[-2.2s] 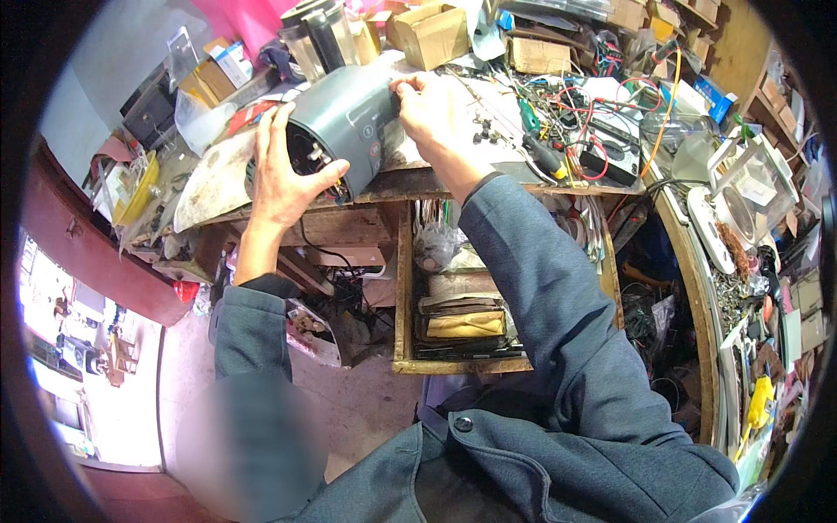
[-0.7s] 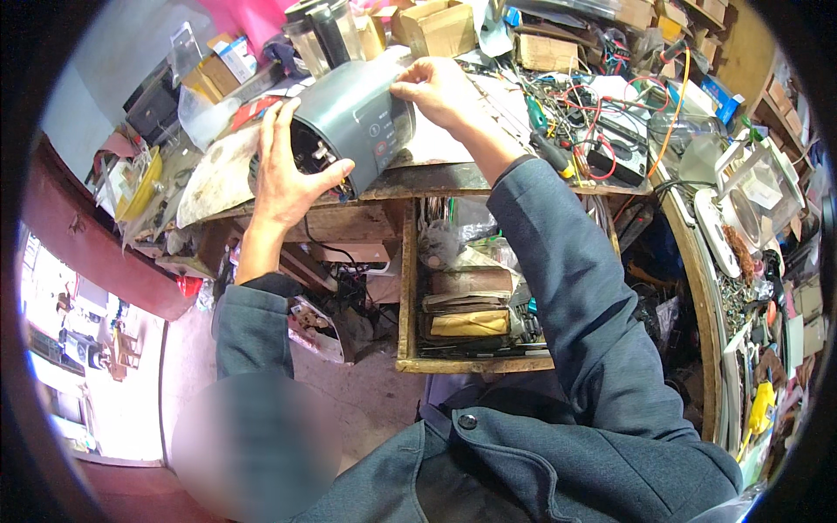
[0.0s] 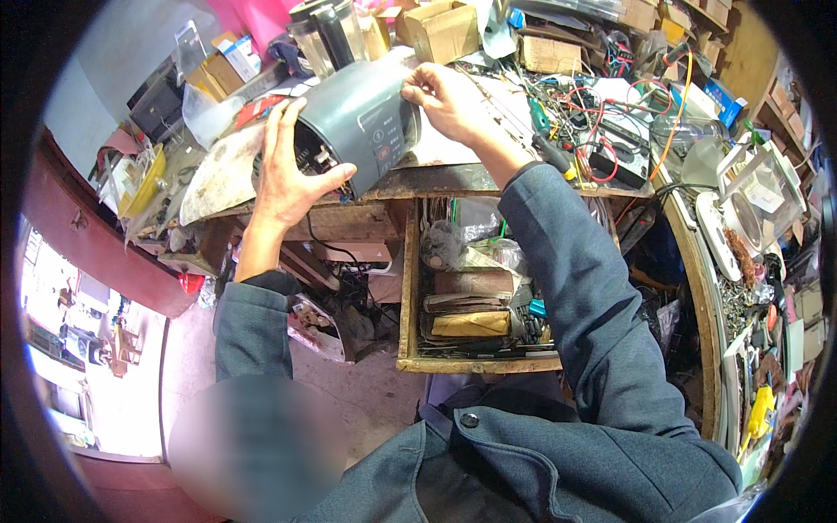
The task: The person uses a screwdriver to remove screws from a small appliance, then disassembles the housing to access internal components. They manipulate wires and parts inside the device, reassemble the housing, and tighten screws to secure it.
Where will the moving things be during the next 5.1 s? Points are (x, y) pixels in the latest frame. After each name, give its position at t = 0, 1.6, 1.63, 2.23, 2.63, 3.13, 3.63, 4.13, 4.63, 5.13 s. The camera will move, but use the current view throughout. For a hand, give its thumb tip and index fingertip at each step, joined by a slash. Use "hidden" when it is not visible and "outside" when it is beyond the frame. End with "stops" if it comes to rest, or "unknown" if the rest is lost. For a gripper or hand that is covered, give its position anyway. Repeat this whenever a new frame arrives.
dark control panel overlay film: (387, 136) (386, 132) (385, 133) (378, 139) (375, 139) (376, 133) (378, 135) (373, 135) (370, 141) hidden
left hand: (348, 169)/(301, 98) (343, 158)/(301, 97) (344, 158)/(301, 98) (329, 165)/(304, 93) (326, 169)/(307, 92) (322, 158)/(313, 91) (344, 138)/(311, 91) (334, 139)/(305, 91) (344, 134)/(316, 84) (375, 123)/(316, 84)
right hand: (402, 91)/(412, 88) (411, 86)/(408, 83) (411, 86)/(408, 83) (401, 103)/(406, 93) (399, 110)/(401, 105) (402, 113)/(407, 90) (404, 125)/(408, 92) (402, 131)/(413, 95) (409, 154)/(412, 117) (408, 176)/(405, 130)

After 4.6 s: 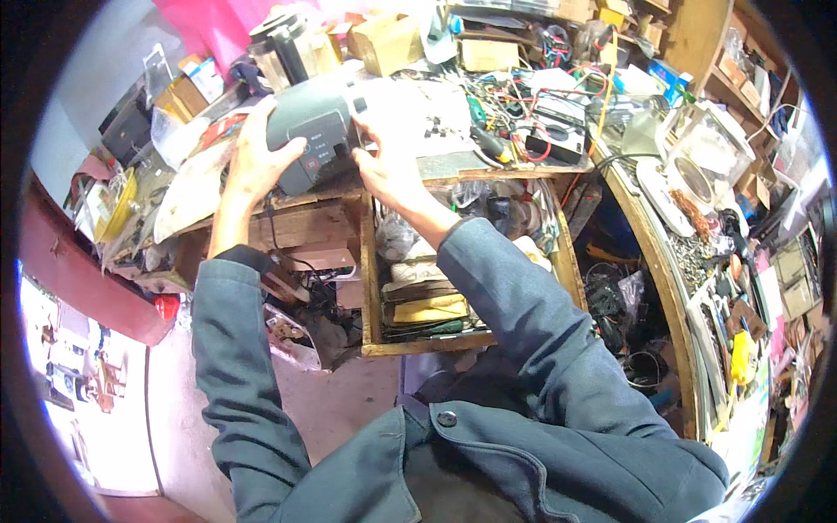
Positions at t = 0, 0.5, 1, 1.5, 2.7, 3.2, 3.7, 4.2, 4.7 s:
needle-nose pliers: hidden hidden hidden hidden (531, 319) (520, 318) (496, 276) (479, 151) (462, 134)
left hand: (297, 142)/(272, 100) (324, 130)/(271, 100) (328, 121)/(284, 101) (331, 116)/(296, 104) (325, 110)/(297, 124) (325, 113)/(298, 129) (325, 122)/(310, 132) (322, 129)/(308, 142) (324, 133)/(314, 140)
right hand: (355, 155)/(356, 122) (355, 174)/(350, 134) (356, 179)/(350, 132) (357, 177)/(350, 133) (518, 288)/(520, 282) (532, 320)/(528, 309) (509, 287)/(509, 274) (483, 155)/(488, 148) (472, 146)/(477, 148)

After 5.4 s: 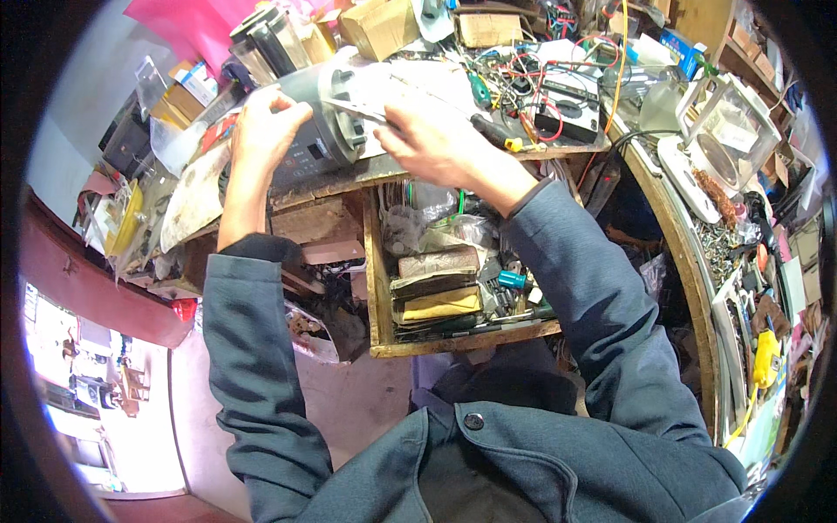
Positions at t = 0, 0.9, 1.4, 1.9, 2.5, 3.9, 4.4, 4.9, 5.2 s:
needle-nose pliers: (373, 115) (339, 120) (332, 125) (346, 138) (364, 127) (327, 225) (350, 121) (337, 123) (332, 140)
left hand: (304, 112)/(290, 117) (305, 111)/(294, 116) (290, 108)/(283, 103) (322, 105)/(307, 70) (310, 102)/(304, 73) (314, 101)/(303, 72) (309, 109)/(302, 77) stops
right hand: (380, 128)/(387, 120) (360, 145)/(366, 140) (346, 156)/(351, 156) (376, 158)/(369, 154) (399, 156)/(396, 140) (376, 216)/(367, 204) (393, 144)/(388, 131) (371, 149)/(369, 139) (368, 167)/(372, 162)

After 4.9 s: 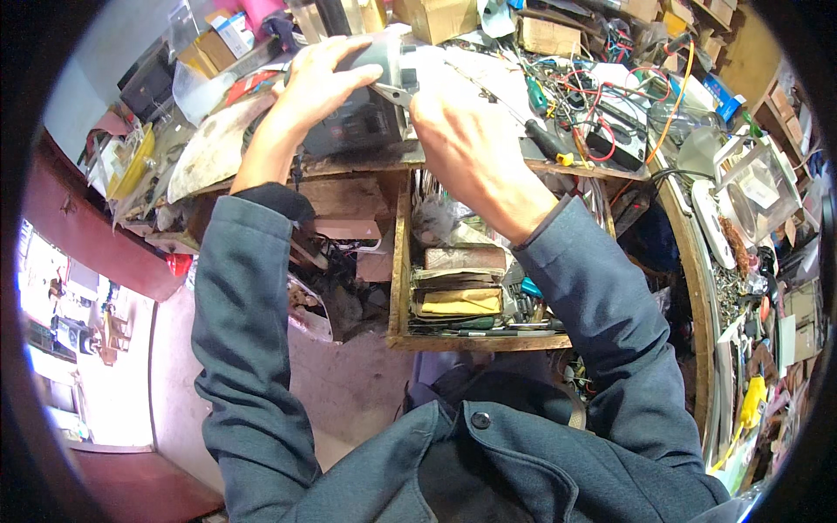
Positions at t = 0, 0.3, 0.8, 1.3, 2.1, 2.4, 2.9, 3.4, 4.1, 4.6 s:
needle-nose pliers: (402, 97) (395, 113) (393, 126) (403, 114) (418, 95) (413, 94) (407, 95) (407, 123) (491, 162) hidden
dark control panel overlay film: (356, 118) (351, 126) (350, 129) (369, 123) (359, 120) (358, 123) (356, 119) (358, 125) (341, 112) (372, 129)
left hand: (367, 74)/(363, 41) (368, 76)/(360, 44) (376, 77)/(366, 45) (371, 70)/(364, 42) (356, 83)/(359, 49) (359, 87)/(363, 45) (381, 77)/(376, 35) (380, 88)/(376, 39) (342, 70)/(348, 45) (356, 115)/(357, 74)
right hand: (430, 131)/(430, 121) (426, 149)/(432, 145) (427, 165)/(434, 161) (407, 217)/(409, 213) (451, 128)/(450, 114) (454, 112)/(447, 99) (448, 123)/(428, 103) (449, 153)/(450, 143) (518, 193)/(517, 180) (403, 116)/(403, 156)

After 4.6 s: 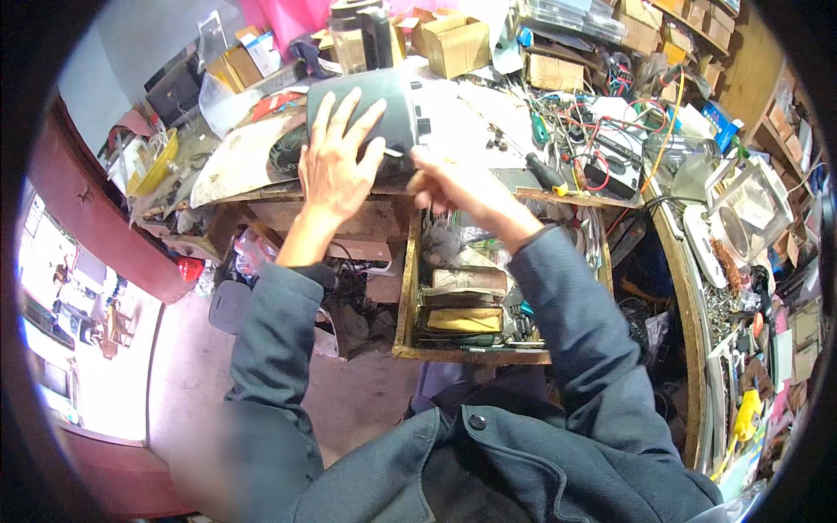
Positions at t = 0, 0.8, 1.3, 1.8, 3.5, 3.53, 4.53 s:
dark control panel overlay film: (392, 156) (384, 174) (379, 177) (398, 174) (377, 184) (377, 184) (401, 170)
left hand: (379, 142)/(381, 105) (374, 151)/(342, 148) (363, 150)/(339, 146) (378, 160)/(348, 155) (354, 114)/(325, 120) (354, 114)/(325, 119) (426, 147)/(414, 75)
right hand: (420, 146)/(419, 182) (404, 163)/(403, 181) (399, 171)/(399, 193) (420, 158)/(391, 188) (388, 180)/(383, 197) (389, 179)/(384, 196) (412, 164)/(414, 181)

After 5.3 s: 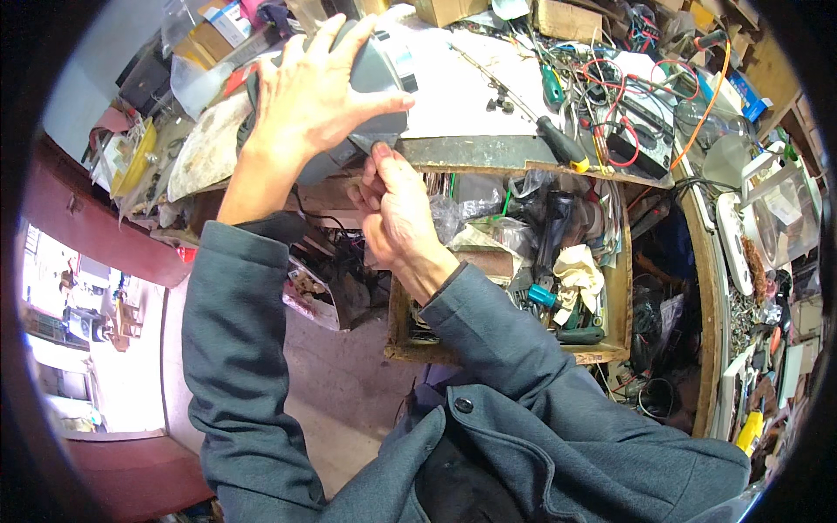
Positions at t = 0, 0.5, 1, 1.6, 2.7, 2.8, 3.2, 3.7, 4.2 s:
dark control panel overlay film: (360, 145) (354, 142) (359, 140) (348, 143) (341, 136) (343, 134) (331, 124) (340, 126) (350, 129)
left hand: (396, 100)/(368, 16) (396, 100)/(367, 17) (398, 100)/(366, 17) (395, 90)/(360, 14) (390, 81)/(352, 12) (391, 80)/(353, 11) (387, 88)/(352, 11) (390, 98)/(344, 10) (397, 92)/(347, 11)
right hand: (382, 142)/(376, 162) (378, 144)/(374, 162) (381, 132)/(369, 142) (373, 137)/(361, 152) (370, 142)/(355, 157) (392, 128)/(358, 145) (326, 103)/(336, 128) (347, 109)/(355, 126) (355, 114)/(359, 128)

